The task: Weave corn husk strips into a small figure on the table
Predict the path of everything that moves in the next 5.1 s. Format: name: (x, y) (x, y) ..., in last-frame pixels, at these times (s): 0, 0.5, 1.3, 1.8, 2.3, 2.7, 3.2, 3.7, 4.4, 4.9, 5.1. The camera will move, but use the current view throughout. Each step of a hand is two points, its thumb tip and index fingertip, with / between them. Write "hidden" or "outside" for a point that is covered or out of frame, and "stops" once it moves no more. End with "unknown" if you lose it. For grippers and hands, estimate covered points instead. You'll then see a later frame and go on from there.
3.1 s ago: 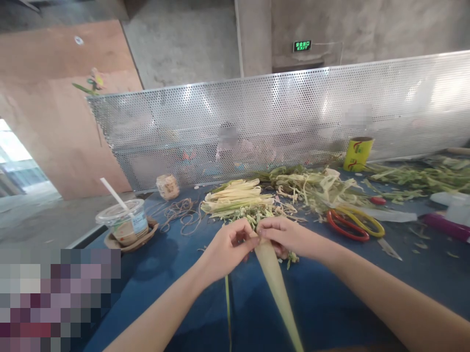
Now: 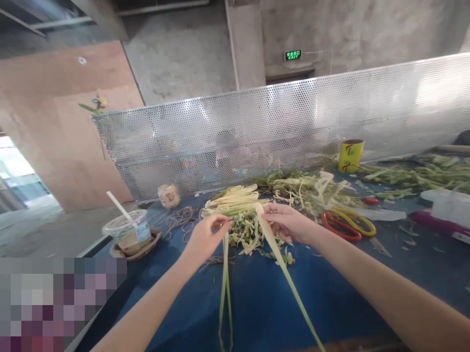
long pale corn husk strip: (284, 268) (274, 280) (283, 288) (286, 289) (285, 284) (284, 288) (280, 287) (277, 290) (241, 292) (260, 289) (264, 285)
narrow green corn husk strip: (223, 284) (218, 303) stops
left hand: (233, 223)/(231, 222) (257, 231)/(256, 237) (260, 241)/(257, 248) (257, 242)/(255, 249) (254, 236)/(252, 243) (258, 240)/(258, 249) (249, 246)/(250, 251) (253, 243)/(250, 249) (251, 238)/(246, 246) stops
right hand: (261, 217)/(266, 218) (254, 237)/(259, 236) (255, 241)/(261, 250) (255, 241)/(260, 250) (253, 232)/(258, 242) (254, 236)/(259, 244) (258, 239)/(258, 245) (257, 239)/(259, 243) (257, 234)/(261, 241) (257, 235)/(260, 242) (253, 230)/(266, 242)

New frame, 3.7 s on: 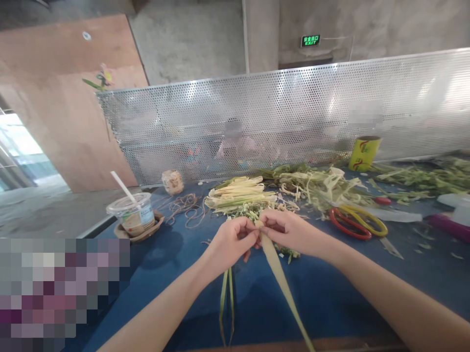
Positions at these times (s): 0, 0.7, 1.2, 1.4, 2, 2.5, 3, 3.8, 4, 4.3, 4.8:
long pale corn husk strip: (283, 282) (245, 281) (264, 279) (270, 276) (283, 275) (262, 280) (271, 274) (285, 274) (279, 272) (287, 274) (292, 268)
left hand: (260, 233)/(256, 240) (257, 228)/(252, 235) (258, 227)/(255, 236) (261, 225)/(254, 233) (257, 230)/(256, 238) (252, 231)/(253, 243) (269, 230)/(261, 236) (261, 230)/(261, 234) (265, 230)/(258, 239) (263, 233)/(258, 243) (259, 229)/(254, 239)
right hand: (263, 230)/(265, 234) (264, 225)/(267, 232) (263, 226)/(266, 233) (260, 220)/(273, 233) (258, 226)/(268, 239) (261, 232)/(275, 241) (262, 217)/(271, 230) (257, 219)/(268, 233) stops

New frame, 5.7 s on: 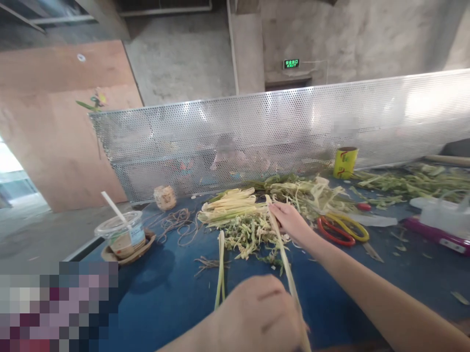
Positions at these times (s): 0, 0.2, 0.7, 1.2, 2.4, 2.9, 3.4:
long pale corn husk strip: (280, 241) (295, 236) (300, 226) (300, 215) (300, 230) (300, 229) (294, 202)
thin pale corn husk strip: (295, 298) (284, 273) (264, 226) hidden hidden hidden hidden
right hand: (266, 205)/(273, 218) (284, 191)/(283, 201) (294, 183)/(299, 192) (304, 183)/(306, 188) (290, 190)/(285, 191) (295, 187)/(291, 187) (297, 180)/(301, 188)

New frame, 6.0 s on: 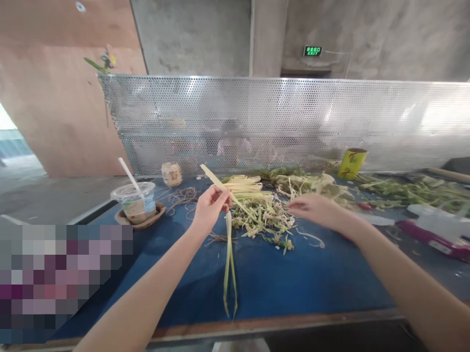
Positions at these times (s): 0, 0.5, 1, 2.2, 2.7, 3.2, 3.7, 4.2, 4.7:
long pale corn husk strip: (229, 195) (221, 194) (224, 190) (260, 254) (234, 263) (225, 268) stops
left hand: (232, 191)/(229, 195) (224, 187)/(222, 191) (227, 188)/(228, 192) (258, 221)/(252, 227) (215, 202)/(215, 209) unknown

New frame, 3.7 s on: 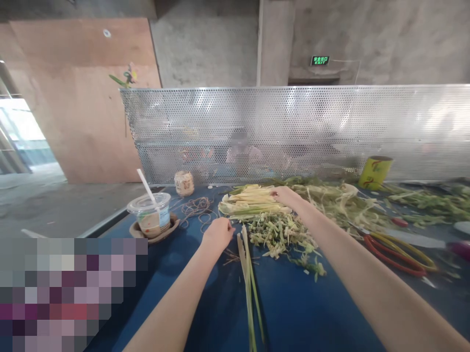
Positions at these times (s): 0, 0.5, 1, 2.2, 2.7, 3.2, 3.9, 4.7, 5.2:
green-yellow corn husk with wispy tip: hidden hidden hidden (321, 200) (279, 272) (265, 284) (287, 242) (301, 268) (287, 256)
right hand: (271, 200)/(270, 197) (271, 209)/(270, 208) (275, 212)/(273, 210) (273, 195)/(267, 191) (249, 226)/(244, 225) (249, 229)/(245, 229) (263, 198)/(264, 198) (271, 207)/(272, 207) (277, 205)/(278, 209)

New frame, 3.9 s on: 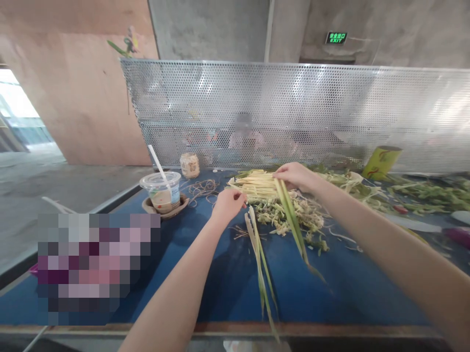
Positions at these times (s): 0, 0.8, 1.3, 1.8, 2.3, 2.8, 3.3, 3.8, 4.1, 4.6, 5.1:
green-yellow corn husk with wispy tip: (292, 221) (307, 242) (294, 232) hidden hidden hidden hidden hidden hidden hidden hidden
wide yellow-green corn husk: hidden hidden hidden hidden (260, 174) (273, 154) (287, 195) (288, 239) (303, 243) (308, 237) (315, 256)
left hand: (245, 193)/(245, 203) (305, 216)/(289, 232) (291, 206)/(284, 224) (234, 179)/(243, 196) (234, 182)/(241, 199) (240, 184)/(244, 199) (246, 179)/(254, 198) (265, 194)/(260, 204) (273, 198)/(270, 209) (277, 200)/(275, 209) (283, 195)/(278, 196)
right hand: (271, 180)/(272, 180) (278, 189)/(280, 188) (285, 187)/(285, 191) (272, 170)/(273, 168) (256, 171)/(255, 168) (269, 145)/(266, 146) (270, 168)/(271, 168) (274, 200)/(273, 201) (275, 198)/(274, 199) (286, 197)/(293, 201) (285, 197)/(284, 210)

